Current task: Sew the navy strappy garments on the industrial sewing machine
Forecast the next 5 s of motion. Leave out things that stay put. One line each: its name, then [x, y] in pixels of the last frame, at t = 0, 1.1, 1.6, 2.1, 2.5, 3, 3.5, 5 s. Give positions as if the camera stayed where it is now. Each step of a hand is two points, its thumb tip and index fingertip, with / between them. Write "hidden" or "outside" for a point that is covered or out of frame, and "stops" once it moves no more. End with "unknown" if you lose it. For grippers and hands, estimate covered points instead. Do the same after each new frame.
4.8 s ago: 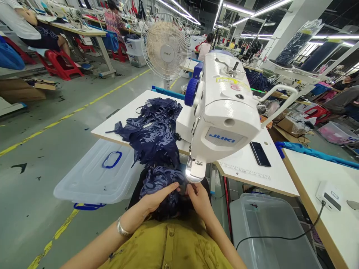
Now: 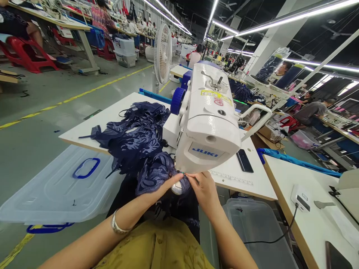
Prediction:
navy patterned strappy garment: [163, 182] [164, 183] [162, 181] [161, 180] [161, 179] [160, 179] [157, 182] [148, 199]
left hand: [160, 186]/[174, 176] [160, 184]/[173, 174] [175, 171]/[174, 165] [173, 172]/[174, 168] [172, 171]/[172, 169] [177, 169]/[177, 167] [168, 163]/[171, 170] [146, 182]/[152, 161]
right hand: [190, 175]/[187, 177] [187, 173]/[188, 167] [193, 175]/[193, 170] [195, 177]/[195, 171] [196, 176]/[196, 170] [195, 176]/[196, 171] [195, 176]/[195, 167] [202, 205]/[203, 209]

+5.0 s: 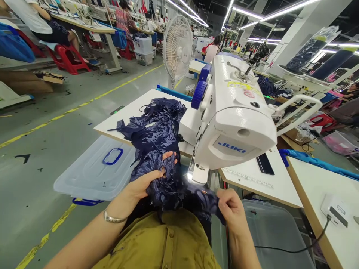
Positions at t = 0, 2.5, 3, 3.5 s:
navy patterned strappy garment: [167, 187] [176, 171] [171, 175] [175, 174]
right hand: [218, 199]/[219, 204] [210, 174]/[208, 174] unknown

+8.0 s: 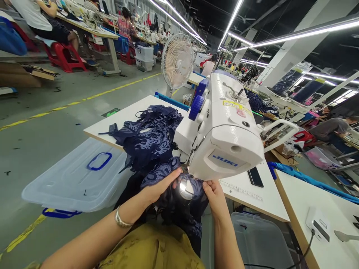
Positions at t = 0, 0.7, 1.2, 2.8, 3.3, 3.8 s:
navy patterned strappy garment: [168, 185] [158, 192] [157, 199] [149, 188] [160, 203] [170, 186]
left hand: [178, 168]/[181, 174] [166, 178]/[174, 172] [164, 182]/[171, 175] [157, 168]/[149, 183] unknown
right hand: [203, 181]/[201, 177] [201, 183]/[200, 179] [207, 202]/[203, 205] [197, 210]/[193, 213] [176, 222]/[173, 231] [206, 185]/[211, 198]

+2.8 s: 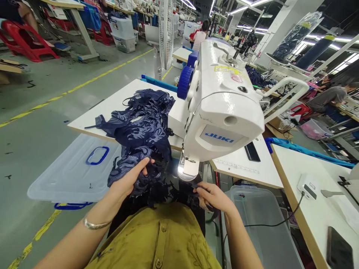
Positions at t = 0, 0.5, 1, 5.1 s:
navy patterned strappy garment: [147, 176] [158, 188] [167, 171] [169, 168]
right hand: [197, 189]/[194, 192] [176, 203]/[175, 210] [203, 166]/[209, 177] [202, 163]/[200, 158]

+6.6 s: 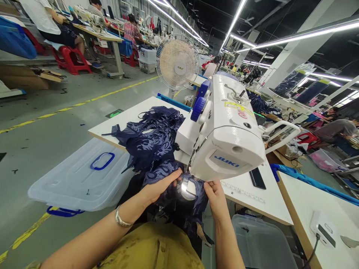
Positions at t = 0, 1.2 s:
navy patterned strappy garment: [168, 185] [166, 198]
left hand: [182, 170]/[181, 179] [175, 179]/[174, 192]
right hand: [204, 182]/[203, 176] [215, 217]/[213, 216]

